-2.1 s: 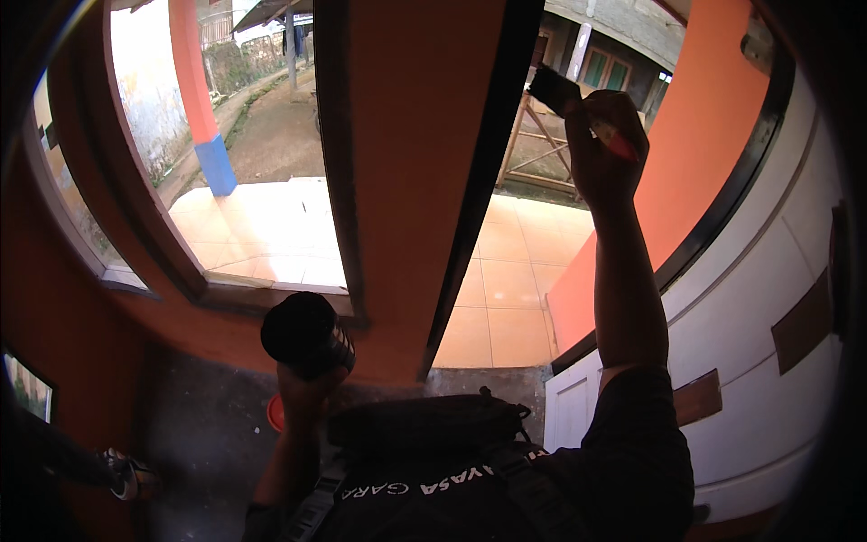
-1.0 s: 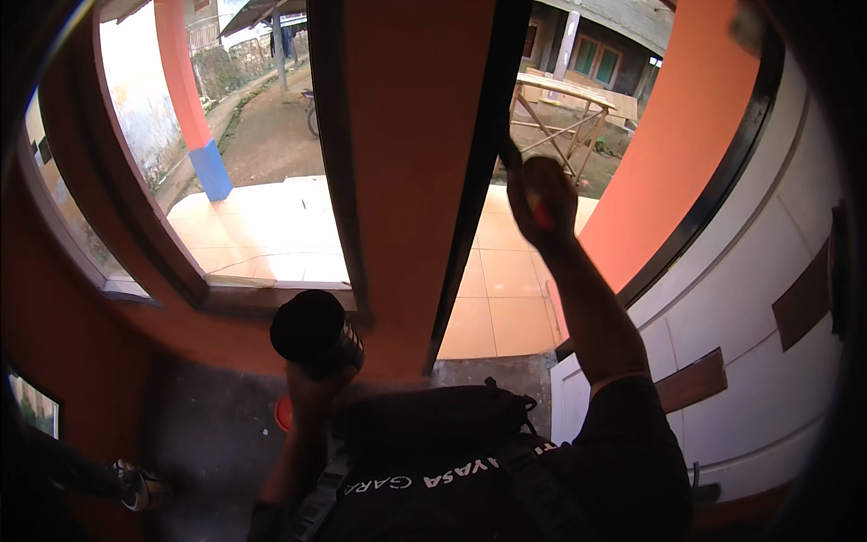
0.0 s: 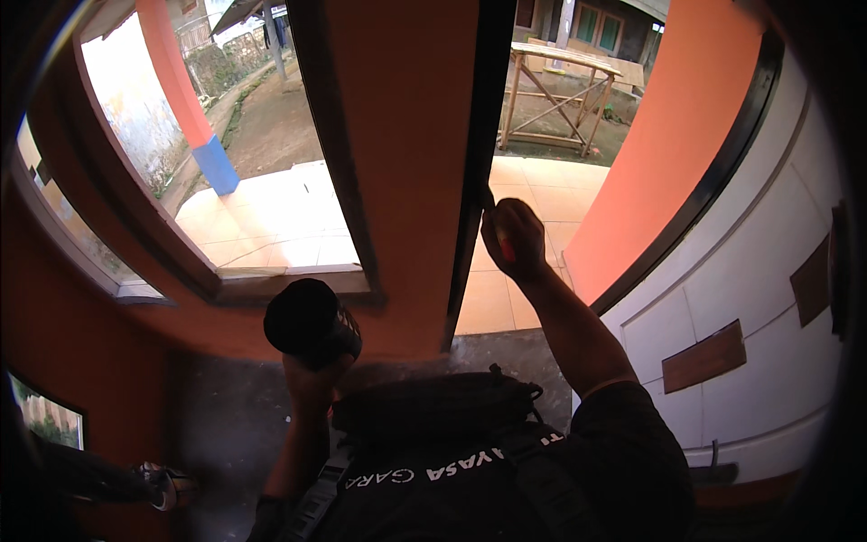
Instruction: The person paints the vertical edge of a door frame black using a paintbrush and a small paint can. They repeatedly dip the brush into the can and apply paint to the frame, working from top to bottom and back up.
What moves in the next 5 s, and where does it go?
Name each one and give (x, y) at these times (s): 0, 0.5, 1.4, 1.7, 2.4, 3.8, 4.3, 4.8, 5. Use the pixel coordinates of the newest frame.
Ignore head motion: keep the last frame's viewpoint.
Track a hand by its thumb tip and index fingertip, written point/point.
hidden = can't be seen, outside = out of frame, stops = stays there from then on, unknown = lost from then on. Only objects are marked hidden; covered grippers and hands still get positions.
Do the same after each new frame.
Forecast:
paintbrush with red-tipped handle: (496, 221) (530, 125) (517, 155) (496, 215) (509, 304) (434, 370) (438, 369) stops
small black paint can: (312, 325) (308, 330) (298, 348) (303, 345) (397, 341) (437, 370) (441, 369) stops
left hand: (352, 358)/(325, 317) (351, 366)/(324, 320) (335, 388)/(312, 345) (340, 384)/(317, 342) (419, 367)/(409, 337) (441, 388)/(430, 351) (443, 389)/(431, 350) stops
right hand: (486, 217)/(497, 222) (515, 121)/(529, 128) (504, 149)/(514, 156) (487, 203)/(495, 211) (516, 304)/(522, 299) (435, 376)/(437, 367) (439, 376)/(441, 367) stops

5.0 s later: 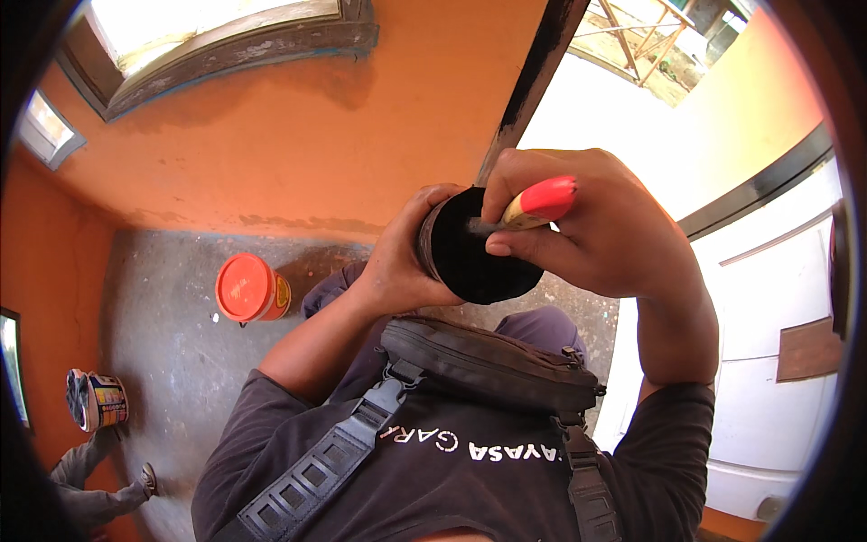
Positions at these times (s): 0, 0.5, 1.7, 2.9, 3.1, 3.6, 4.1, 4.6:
paintbrush with red-tipped handle: (499, 224) (569, 139) (675, 16) (580, 125) (585, 92) (583, 113) (536, 171) (557, 133)
small black paint can: (480, 247) (475, 220) (423, 169) (392, 195) (397, 200) (392, 207) stops
left hand: (476, 284)/(467, 197) (479, 283)/(459, 185) (453, 230)/(431, 157) (425, 255)/(406, 187) (427, 262)/(409, 193) (423, 269)/(404, 199) stops
right hand: (501, 242)/(509, 215) (588, 121)/(587, 110) (669, 20)/(691, 26) (568, 118)/(585, 125) (569, 85)/(586, 88) (565, 110)/(578, 114) (529, 162)/(537, 166) (545, 129)/(553, 131)

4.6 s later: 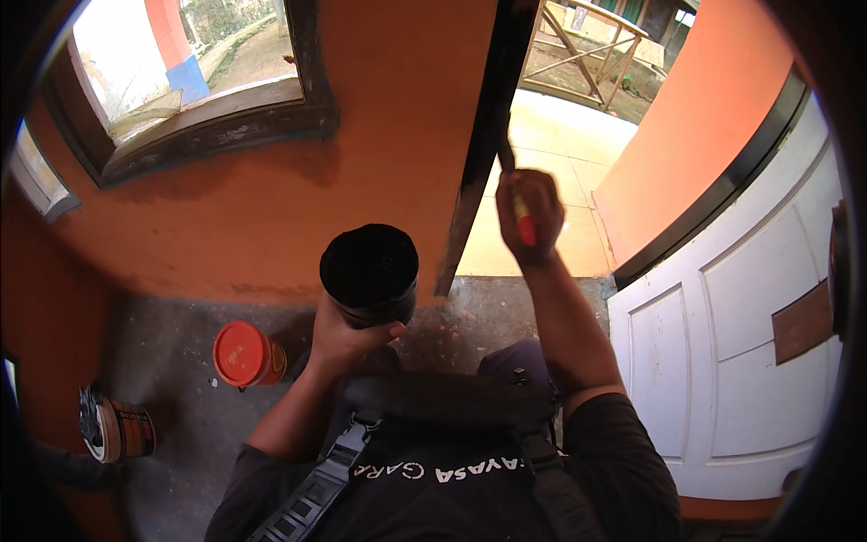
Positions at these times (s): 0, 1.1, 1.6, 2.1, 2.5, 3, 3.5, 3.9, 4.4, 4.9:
paintbrush with red-tipped handle: (515, 186) (493, 237) (580, 38) (543, 132) outside outside (575, 40) outside outside (616, 114)
small black paint can: (368, 276) (360, 279) (368, 276) (365, 270) (369, 270) (359, 269) (359, 271) (358, 268) (354, 269) (306, 269)
left hand: (403, 330)/(382, 267) (396, 331)/(372, 266) (402, 330)/(379, 263) (400, 326)/(378, 259) (400, 325)/(376, 257) (393, 322)/(371, 257) (390, 322)/(365, 257) (388, 321)/(366, 253) (384, 321)/(364, 259) (340, 318)/(312, 253)
right hand: (504, 183)/(511, 184) (489, 234)/(495, 238) (560, 31)/(574, 36) (521, 113)/(537, 122) outside outside (551, 24)/(567, 32) outside outside (614, 104)/(620, 114)

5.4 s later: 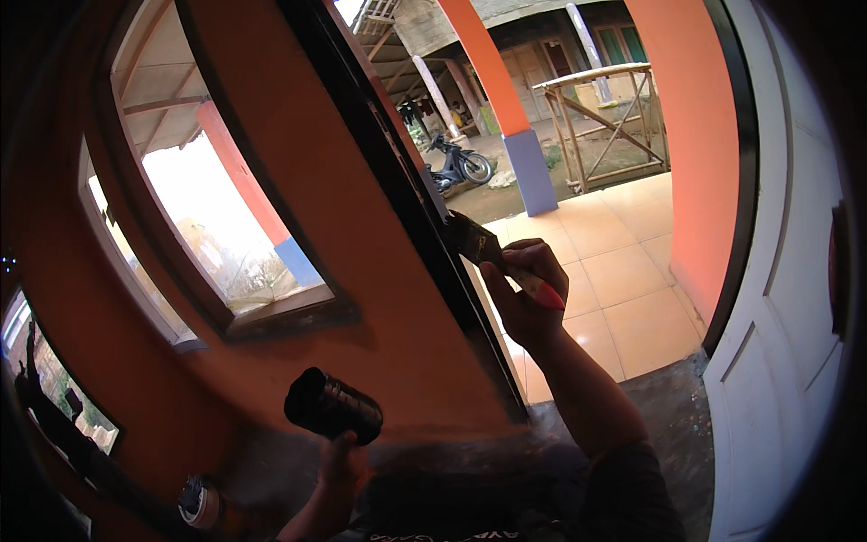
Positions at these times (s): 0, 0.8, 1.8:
paintbrush with red-tipped handle: (504, 263) (376, 107) (402, 152)
small black paint can: (333, 406) (369, 433) (363, 434)
left hand: (348, 436)/(339, 398) (394, 462)/(380, 429) (388, 466)/(375, 426)
right hand: (485, 266)/(505, 259) (368, 112)/(372, 102) (389, 147)/(398, 140)

